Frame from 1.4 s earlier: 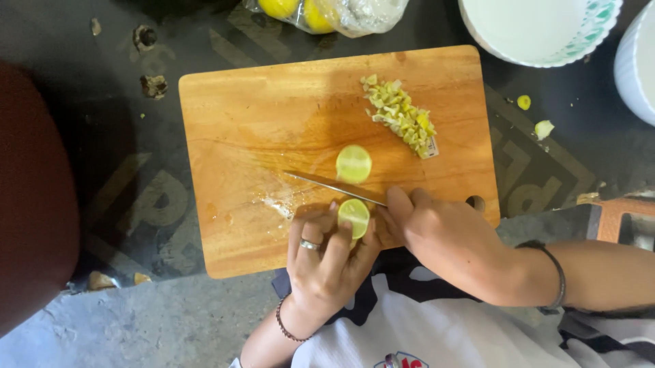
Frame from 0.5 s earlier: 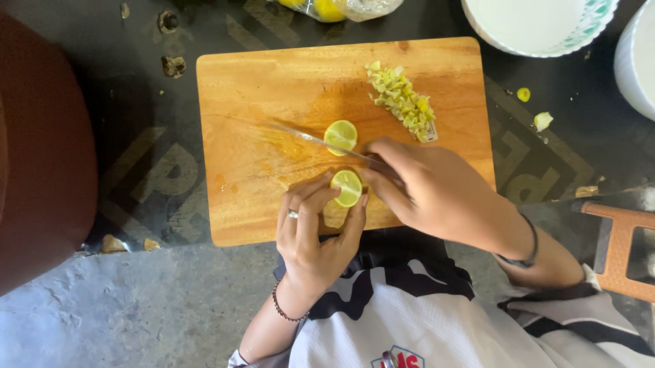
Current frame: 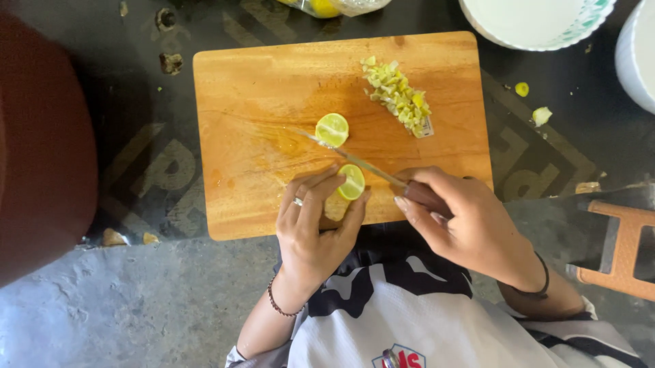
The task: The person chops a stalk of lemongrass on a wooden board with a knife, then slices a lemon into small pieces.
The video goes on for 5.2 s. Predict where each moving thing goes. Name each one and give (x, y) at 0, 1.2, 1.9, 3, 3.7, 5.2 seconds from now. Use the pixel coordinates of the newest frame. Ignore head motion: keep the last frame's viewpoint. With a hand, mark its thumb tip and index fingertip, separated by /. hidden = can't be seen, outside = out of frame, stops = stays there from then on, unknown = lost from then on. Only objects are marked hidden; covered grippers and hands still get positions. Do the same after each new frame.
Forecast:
kitchen knife with brown handle: (368, 167) (400, 110) (371, 190) (349, 181) (374, 189) (376, 145)
yellow-green lemon piece: (350, 182) (346, 178) (345, 181) (346, 181) (341, 175) (358, 165)
left hand: (361, 190)/(339, 175) (352, 191)/(344, 162) (359, 201)/(337, 191) (348, 199)/(341, 187) (347, 188)/(336, 187) (331, 199)/(311, 188)
right hand: (400, 203)/(411, 189) (414, 166)/(424, 156) (402, 228)/(414, 212) (380, 211)/(402, 204) (405, 224)/(430, 216) (393, 186)/(420, 180)

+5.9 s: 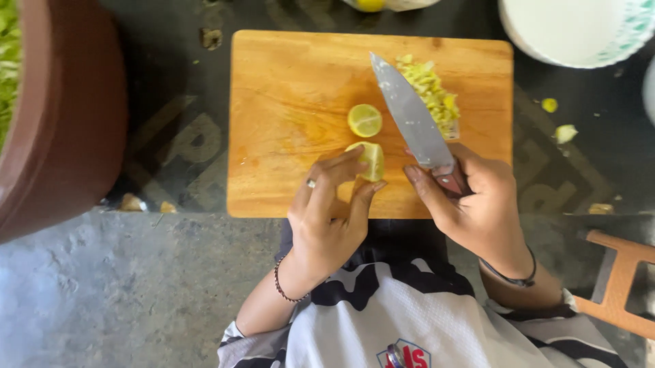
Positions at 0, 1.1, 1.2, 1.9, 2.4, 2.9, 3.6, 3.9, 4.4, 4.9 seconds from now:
kitchen knife with brown handle: (422, 133) (427, 98) (433, 92) (430, 101) (419, 117) (381, 145) (404, 187) stops
yellow-green lemon piece: (369, 160) (408, 132) (406, 130) (413, 140) (387, 176) (384, 180) (392, 179) (394, 182) (391, 188) (394, 183)
left hand: (374, 178)/(359, 165) (395, 155)/(394, 142) (395, 153)/(392, 141) (401, 161)/(397, 152) (392, 195)/(387, 182) (390, 198)/(382, 185) (396, 195)/(384, 185) (401, 197)/(387, 186) (391, 190)/(383, 183) (389, 187)/(381, 180)
right hand: (411, 170)/(419, 158) (425, 135)/(438, 140) (429, 133)/(446, 147) (432, 141)/(439, 134) (426, 157)/(441, 151) (403, 178)/(403, 138) (430, 235)/(428, 193) (430, 229)/(425, 187) (430, 233)/(424, 188) (433, 236)/(426, 192)

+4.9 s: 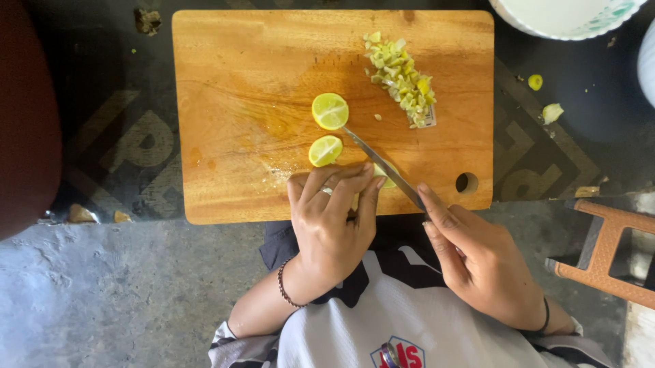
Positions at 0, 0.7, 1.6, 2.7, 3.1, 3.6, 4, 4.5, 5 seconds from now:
kitchen knife with brown handle: (395, 177) (395, 176) (391, 172) (388, 166) (390, 168) (397, 174) (387, 166) (381, 159) (360, 143)
round lemon half: (330, 110) (330, 110) (330, 110) (330, 110) (330, 110) (330, 110) (330, 120) (298, 111) (298, 111)
yellow-green lemon piece: (385, 175) (383, 175) (384, 171) (379, 166) (378, 168) (377, 164) (380, 168) (380, 167) (373, 165)
left hand: (378, 179)/(369, 173) (377, 179)/(370, 166) (381, 186)/(371, 173) (382, 178)/(364, 159) stops
right hand: (428, 230)/(421, 183) (427, 231)/(422, 186) (421, 227)/(416, 182) (424, 226)/(413, 174) (430, 223)/(415, 168) (435, 230)/(424, 180) (430, 225)/(415, 168) (425, 222)/(404, 162) (412, 207)/(383, 144)

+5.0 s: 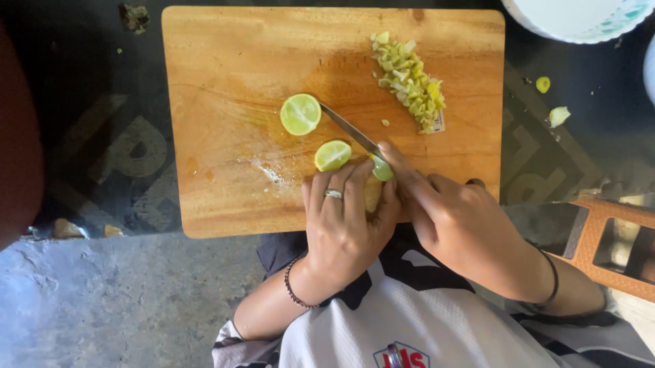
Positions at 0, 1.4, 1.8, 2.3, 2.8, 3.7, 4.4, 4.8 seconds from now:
kitchen knife with brown handle: (366, 143) (404, 171) (401, 177) (397, 174) (362, 148) (405, 161) (411, 135) (420, 153)
round lemon half: (301, 114) (301, 114) (301, 114) (301, 114) (294, 112) (296, 102) stops
yellow-green lemon piece: (381, 168) (390, 161) (381, 159) (380, 158) (378, 160) hidden (413, 188) (402, 182)
left hand: (386, 180)/(371, 163) (393, 171)/(383, 163) (383, 171)/(372, 159) (378, 171)/(371, 157) (375, 179)/(368, 164) (389, 175)/(378, 159) (401, 189)/(389, 166) (403, 196)/(396, 185)
right hand: (419, 209)/(391, 145) (441, 218)/(445, 198) (434, 222)/(450, 208) (424, 212)/(452, 218) (392, 183)/(414, 165) (437, 190)/(436, 183) (440, 176)/(429, 166) (446, 193)/(435, 182)

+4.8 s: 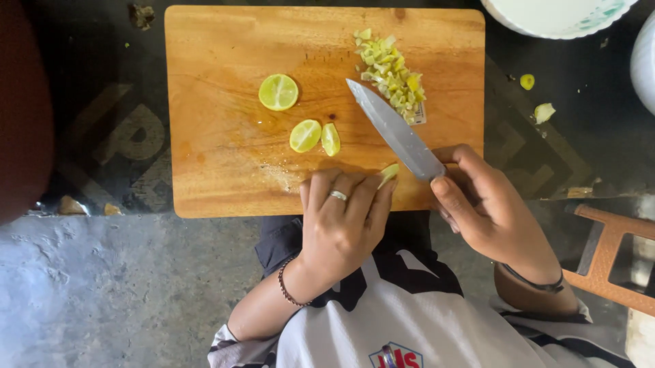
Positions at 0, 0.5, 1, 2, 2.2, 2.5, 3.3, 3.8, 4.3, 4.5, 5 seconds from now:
kitchen knife with brown handle: (407, 145) (408, 152) (387, 169) (383, 164) (393, 179) (377, 159) (381, 167) (374, 169) (379, 182) (379, 177) (363, 168)
yellow-green lemon piece: (389, 173) (383, 172) (379, 168) (377, 170) (378, 170) (376, 167) (373, 170) stops
left hand: (391, 187)/(383, 176) (385, 190)/(386, 174) (383, 180)/(375, 168) (378, 179)/(372, 170) (377, 180)/(372, 171) (381, 184)/(373, 172) (371, 182)/(367, 167) stops
right hand: (432, 183)/(424, 174) (439, 203)/(445, 172) (423, 225)/(414, 185) (419, 226)/(408, 186) (431, 238)/(420, 205) (416, 221)/(400, 183) (421, 228)/(413, 189) (415, 225)/(402, 189) (415, 236)/(406, 209) (412, 235)/(406, 207) (408, 228)/(390, 191)

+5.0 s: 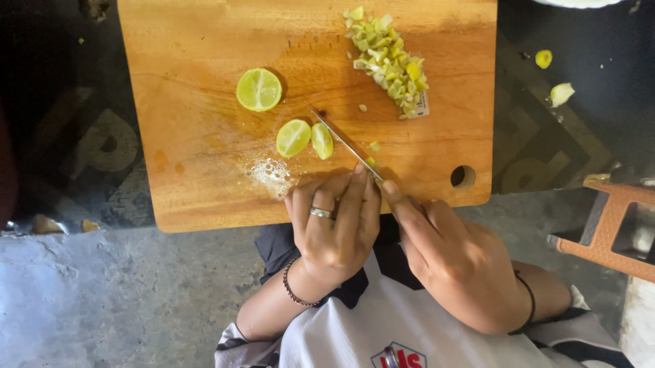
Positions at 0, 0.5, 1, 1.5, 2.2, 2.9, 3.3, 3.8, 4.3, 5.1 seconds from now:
kitchen knife with brown handle: (360, 159) (366, 153) (377, 158) (382, 156) (381, 172) (364, 168) (370, 162) (379, 175) (367, 168) (380, 172)
right hand: (410, 224)/(390, 186) (415, 210)/(399, 174) (421, 217)/(412, 181) (433, 210)/(420, 171) (420, 226)/(415, 193) (411, 225)/(396, 199) (410, 221)/(402, 189) (422, 234)/(411, 208) (413, 227)/(399, 196) (420, 231)/(408, 204)

